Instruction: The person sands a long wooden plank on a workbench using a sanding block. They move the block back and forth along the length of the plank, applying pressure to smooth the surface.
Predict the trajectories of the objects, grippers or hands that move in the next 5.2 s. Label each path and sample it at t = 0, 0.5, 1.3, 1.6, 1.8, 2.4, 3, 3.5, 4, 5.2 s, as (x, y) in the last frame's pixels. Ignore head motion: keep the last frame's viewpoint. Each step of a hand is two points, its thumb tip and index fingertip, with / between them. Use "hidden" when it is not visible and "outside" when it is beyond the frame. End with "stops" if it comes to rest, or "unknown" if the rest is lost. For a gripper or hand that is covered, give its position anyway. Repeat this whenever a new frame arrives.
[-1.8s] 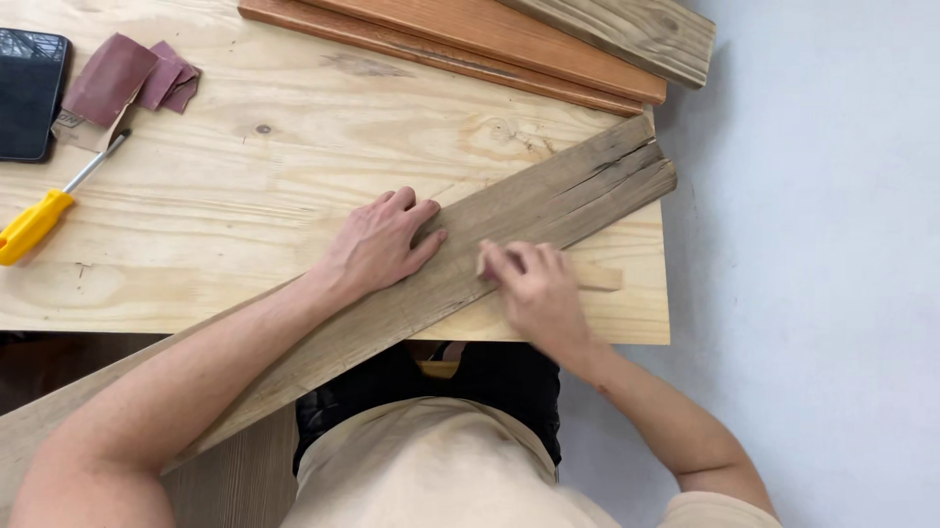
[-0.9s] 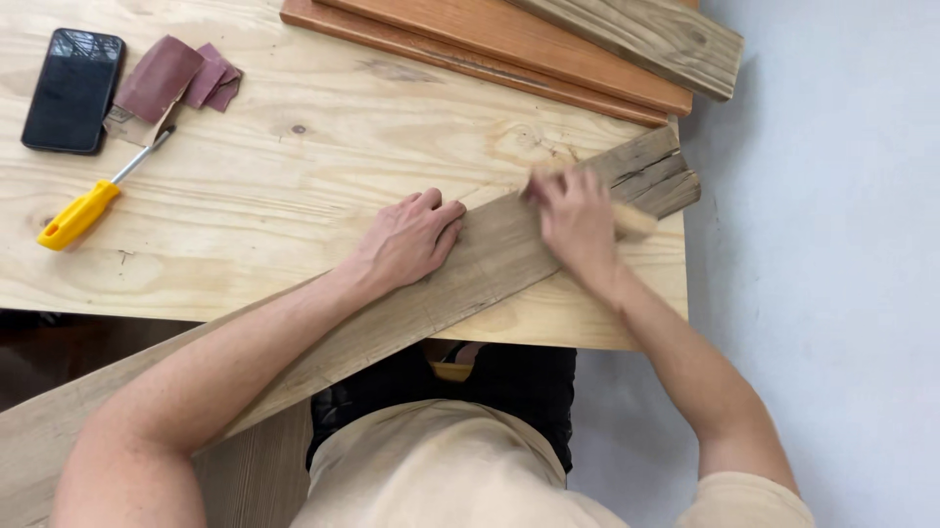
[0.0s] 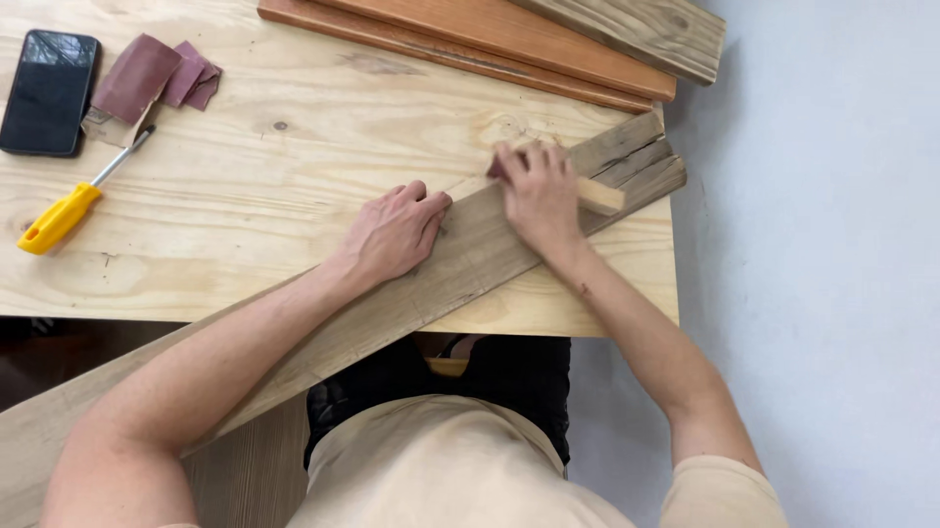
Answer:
wooden sanding block with maroon sandpaper: (558, 185) (527, 209) (545, 243) (570, 224) (545, 258) (568, 192) (540, 209) (504, 272) (460, 283) (421, 280)
long weathered gray-brown plank: (361, 298) (357, 296) (358, 297) (358, 296) (356, 294) (357, 287) (358, 292) (361, 295) (364, 297) (359, 325)
left hand: (440, 215)/(441, 214) (434, 214)/(433, 213) (433, 213)/(429, 215) (435, 213)/(431, 213) (431, 211)/(428, 215) (433, 211)/(429, 213) (431, 207)/(431, 209) (476, 264)/(477, 205) (489, 264)/(468, 220) (456, 257)/(469, 216)
right hand: (498, 177)/(494, 149) (468, 219)/(464, 195) (492, 267)/(471, 244) (515, 236)/(502, 207) (494, 287)/(477, 268) (514, 206)/(503, 179) (486, 226)/(469, 205) (458, 234)/(465, 191) (460, 188)/(465, 184) (521, 302)/(475, 208)

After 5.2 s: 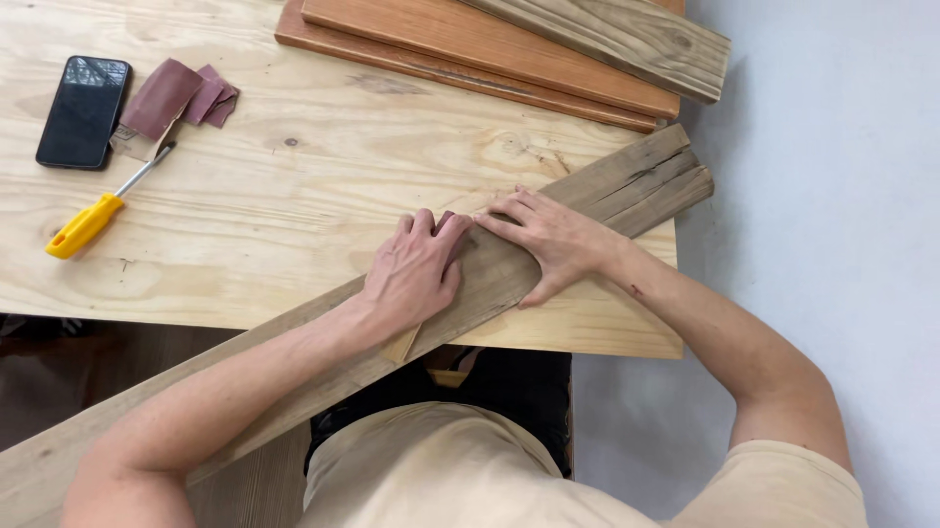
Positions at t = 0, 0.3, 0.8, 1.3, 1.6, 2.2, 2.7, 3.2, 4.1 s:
wooden sanding block with maroon sandpaper: (420, 289) (425, 282) (438, 257) (467, 233) (463, 249) (468, 277) (451, 238) (475, 242) (461, 286)
long weathered gray-brown plank: (358, 331) (352, 331) (370, 313) (378, 288) stops
left hand: (454, 267)/(468, 227) (468, 347)/(472, 232) (463, 330)/(485, 211) (526, 272)/(505, 189) (477, 244)/(491, 188) (479, 266)/(507, 216) (471, 223)/(493, 179) (497, 232)/(535, 190) (489, 289)/(537, 266)
right hand: (520, 313)/(476, 220) (523, 313)/(481, 218) (545, 293)/(508, 192) (555, 145)/(536, 169) (546, 155)/(544, 168) stops

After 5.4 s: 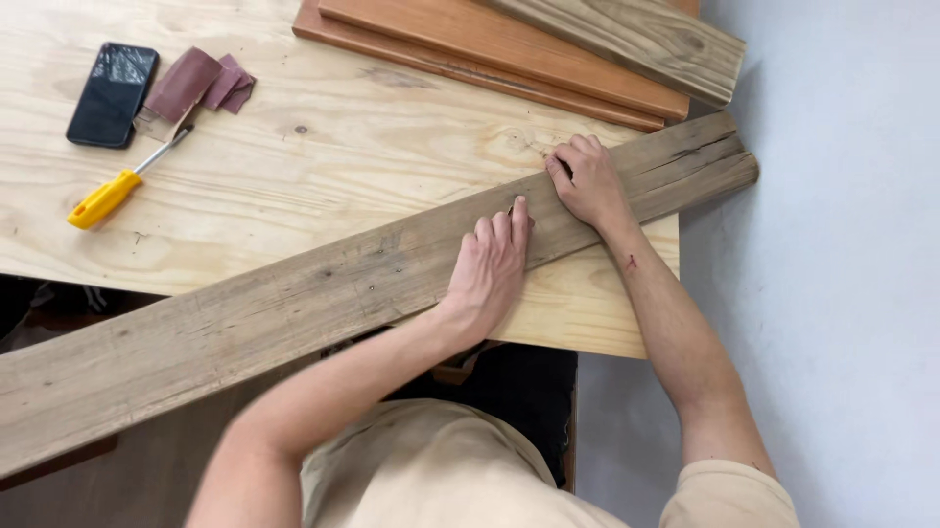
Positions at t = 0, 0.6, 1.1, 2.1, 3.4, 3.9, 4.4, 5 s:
wooden sanding block with maroon sandpaper: (486, 274) (490, 303) (510, 276) (500, 278) (488, 303) (486, 297) (493, 280) (433, 230)
left hand: (511, 243)/(519, 200) (508, 286)/(525, 238) (542, 247)/(546, 208) (523, 252)/(530, 208) (513, 287)/(525, 241) (507, 285)/(523, 236) (515, 263)/(533, 215) (479, 228)/(492, 187)

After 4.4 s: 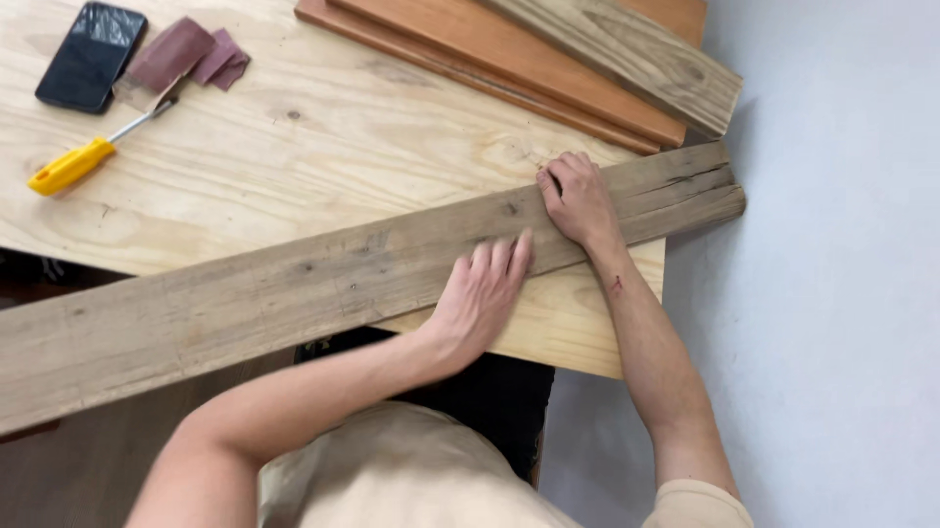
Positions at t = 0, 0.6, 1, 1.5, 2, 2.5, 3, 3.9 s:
wooden sanding block with maroon sandpaper: (480, 293) (424, 238) (425, 258) (426, 283) (421, 276) (414, 244) (394, 236) (443, 201)
left hand: (505, 279)/(527, 232) (472, 240)/(488, 200) (462, 254)/(497, 220) (469, 293)/(509, 274) (477, 296)/(490, 259) (480, 283)/(476, 244) (459, 275)/(458, 236) (504, 235)/(501, 198)

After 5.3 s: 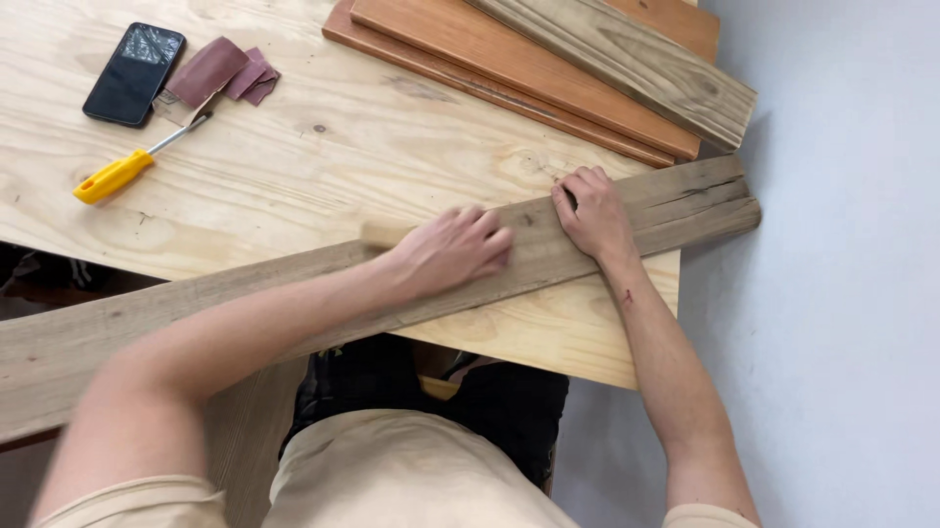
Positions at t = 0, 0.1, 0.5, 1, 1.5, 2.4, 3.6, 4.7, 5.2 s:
wooden sanding block with maroon sandpaper: (433, 245) (406, 269) (456, 204) (436, 233) (491, 285) (568, 241) (566, 245) (556, 237) (561, 253)
left hand: (502, 276)/(493, 243) (475, 299)/(465, 265) (523, 234)/(512, 199) (506, 258)/(494, 226) (512, 302)/(499, 290) (462, 322)/(426, 227) (470, 323)/(433, 221) (467, 324)/(431, 222) (451, 330)/(408, 225)
right hand: (552, 187)/(557, 194) (552, 188)/(558, 195) (552, 188)/(555, 195) (551, 188)/(555, 196) (537, 199)/(534, 200) (520, 250)/(520, 220) (509, 257)/(509, 227) (499, 251)/(496, 221) (507, 278)/(502, 250)

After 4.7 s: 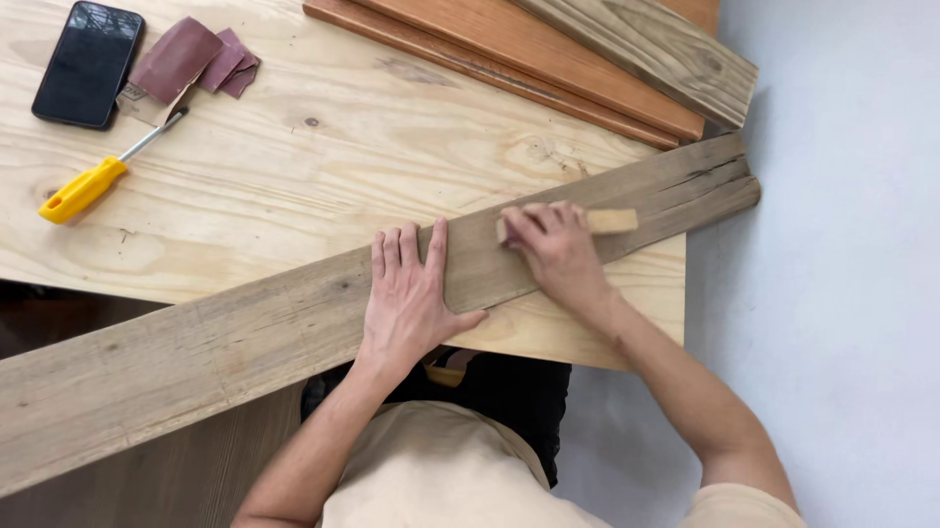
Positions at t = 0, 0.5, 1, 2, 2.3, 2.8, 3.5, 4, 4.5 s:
wooden sanding block with maroon sandpaper: (567, 226) (574, 243) (585, 222) (553, 203) (539, 205) (511, 228) (533, 207) (518, 231) (521, 211)
long weathered gray-brown plank: (397, 292) (392, 289) (381, 303) (398, 288) (397, 289) stops
left hand: (482, 322)/(439, 218) (467, 329)/(414, 222) (453, 343)/(402, 238) (480, 324)/(419, 220) (479, 325)/(416, 224) stops
right hand: (508, 242)/(504, 212) (519, 271)/(512, 242) (529, 237)/(526, 205) (495, 218)/(492, 191) (478, 215)/(479, 190) (453, 249)/(444, 218) (467, 215)/(470, 183) (456, 252)/(453, 219) (455, 219)/(456, 193)

